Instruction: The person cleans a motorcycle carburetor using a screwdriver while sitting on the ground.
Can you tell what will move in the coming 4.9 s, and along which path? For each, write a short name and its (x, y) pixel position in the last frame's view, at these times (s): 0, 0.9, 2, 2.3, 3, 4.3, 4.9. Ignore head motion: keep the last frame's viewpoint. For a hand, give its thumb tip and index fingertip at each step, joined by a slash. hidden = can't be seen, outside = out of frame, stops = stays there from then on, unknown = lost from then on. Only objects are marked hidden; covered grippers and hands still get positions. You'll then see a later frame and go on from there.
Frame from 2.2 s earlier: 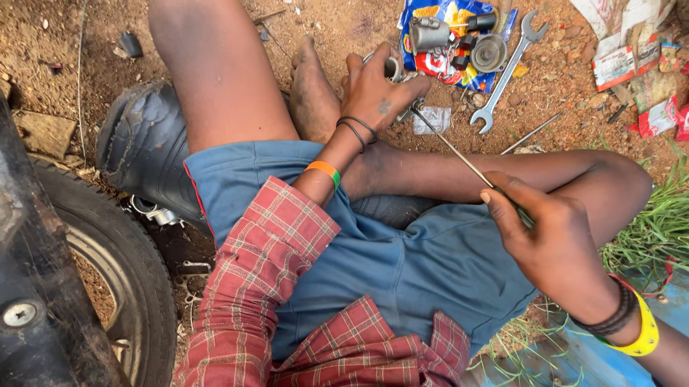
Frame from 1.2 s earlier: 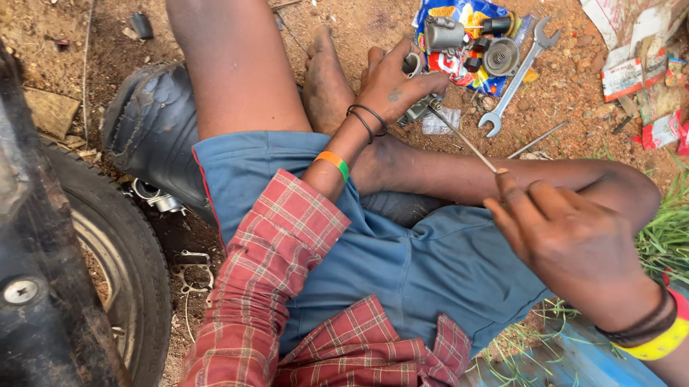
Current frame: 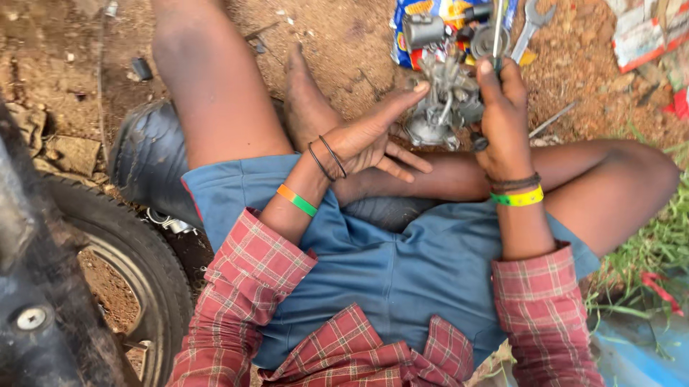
metal carburetor body: (445, 99) (414, 101) (427, 103) (452, 100) (471, 132) (474, 128) (370, 81)
green-handled screwdriver: (497, 45) (486, 45) (505, 37) (534, 41) hidden (483, 48) (518, 44)
left hand: (414, 89)/(425, 85) (384, 87)/(407, 99) (398, 98)/(429, 117) (402, 97)/(433, 113) (445, 174)/(463, 80) (451, 183)/(430, 90) (341, 49)/(355, 58)
right hand: (485, 60)/(475, 65) (487, 65)/(473, 71) (500, 52)/(477, 64) (522, 41)/(501, 56) (453, 76)/(435, 92) (492, 54)/(462, 64) (502, 77)/(500, 63)

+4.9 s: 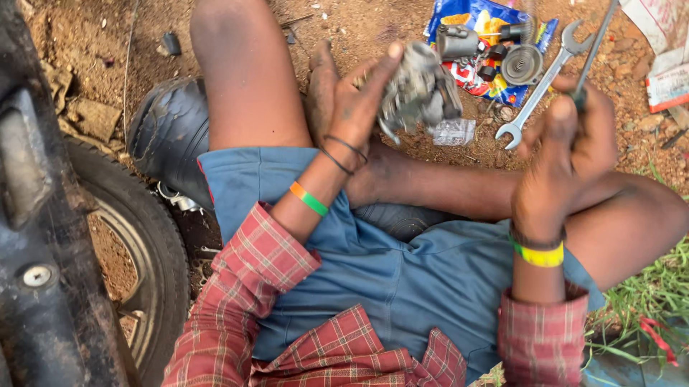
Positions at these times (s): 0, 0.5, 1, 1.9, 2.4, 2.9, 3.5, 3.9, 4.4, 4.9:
metal carburetor body: (416, 90) (386, 60) (393, 62) (398, 67) (400, 82) (406, 76) (404, 90) (403, 88) (408, 90) (404, 84)
green-handled screwdriver: (585, 73) (458, 167) (450, 165) (445, 165) (461, 166) (579, 218) hidden hidden hidden (461, 180)
left hand: (393, 55)/(403, 64) (363, 23)/(373, 44) (373, 32)/(371, 35) (385, 39)/(376, 40) (396, 49)/(382, 52) (388, 53)/(377, 58) (386, 59)/(380, 64) (380, 58)/(373, 61) (388, 58)/(375, 71) (387, 54)/(377, 56)
right hand: (563, 105)/(561, 90) (473, 208)/(488, 191) (465, 201)/(481, 181) (456, 197)/(469, 182) (486, 220)/(464, 191) (598, 289)/(567, 278) (350, 223)/(356, 202) (343, 191)/(342, 167) (363, 221)/(359, 183) (482, 262)/(542, 198)

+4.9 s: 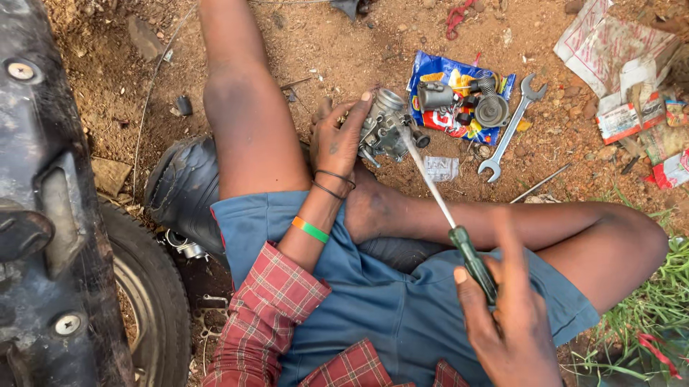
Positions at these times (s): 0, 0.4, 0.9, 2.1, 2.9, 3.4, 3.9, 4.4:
metal carburetor body: (384, 127) (383, 127) (389, 128) (398, 152) (398, 146) stops
green-handled screwdriver: (442, 206) (441, 200) (444, 194) (435, 175) (445, 173) (445, 165) (432, 162) (435, 166)
left hand: (369, 103)/(359, 105) (364, 102)/(357, 106) (372, 107)/(360, 108) (384, 117)/(380, 123) (380, 117)/(379, 119) stops
right hand: (468, 276)/(511, 217) (462, 246)/(473, 216) (464, 241)/(472, 205) (513, 277)/(480, 249) (572, 210)/(506, 218) (471, 169)/(523, 148) (462, 192)/(495, 180) (596, 186)/(535, 161)

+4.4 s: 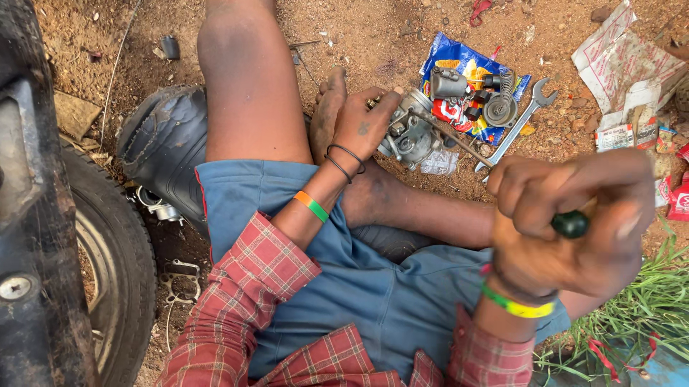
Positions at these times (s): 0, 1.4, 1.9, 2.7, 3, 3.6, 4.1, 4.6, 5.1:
green-handled screwdriver: (482, 160) (484, 150) (484, 162) (490, 157) (500, 146) (492, 132) (485, 139) (500, 131) (503, 138)
right hand: (683, 206)/(604, 169) (531, 156)/(554, 156) (615, 181)/(576, 182) (517, 191)/(544, 157) (534, 178)/(557, 169) (540, 160)/(585, 149) (550, 162)/(601, 147) (557, 168)/(605, 146) (551, 152)/(618, 131)

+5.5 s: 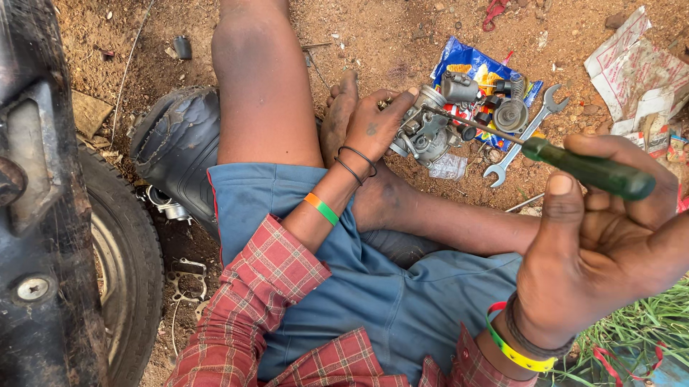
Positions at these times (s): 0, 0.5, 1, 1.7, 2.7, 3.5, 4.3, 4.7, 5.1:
green-handled screwdriver: (514, 139) (493, 163) (517, 151) (517, 148) (525, 148) (541, 140) (530, 158) (570, 169) (583, 181)
right hand: (557, 197)/(655, 170) (454, 171)/(500, 130) (478, 134)/(524, 118) (478, 130)/(505, 117) (478, 127)/(497, 114) (500, 136)/(582, 110) (491, 132)/(546, 117) (543, 148)/(595, 126) (599, 178)/(567, 147)

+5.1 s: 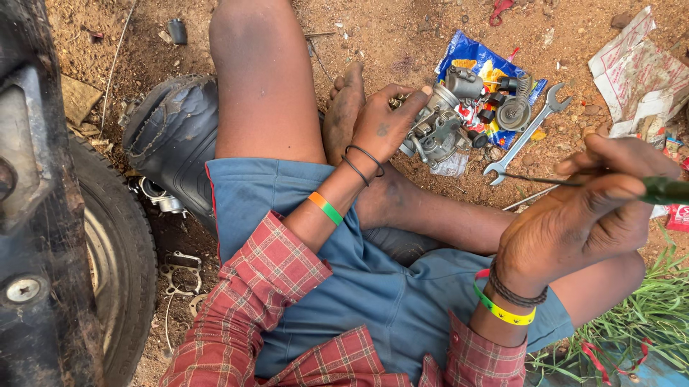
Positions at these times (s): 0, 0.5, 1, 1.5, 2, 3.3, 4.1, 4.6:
metal carburetor body: (437, 127) (438, 127) (435, 130) (417, 105) (425, 115) (418, 123) stops
green-handled screwdriver: (603, 186) (590, 153) (517, 127) (481, 95) (491, 88) (667, 124) (573, 113) (572, 114)
left hand: (429, 92)/(419, 96) (428, 94)/(419, 97) (428, 97)/(418, 97) (403, 78)/(392, 79) (412, 86)/(396, 84) stops
right hand: (623, 185)/(587, 150) (600, 153)/(574, 150) (543, 128)/(530, 127) (466, 125)/(478, 128) (469, 121)/(481, 110) outside outside outside

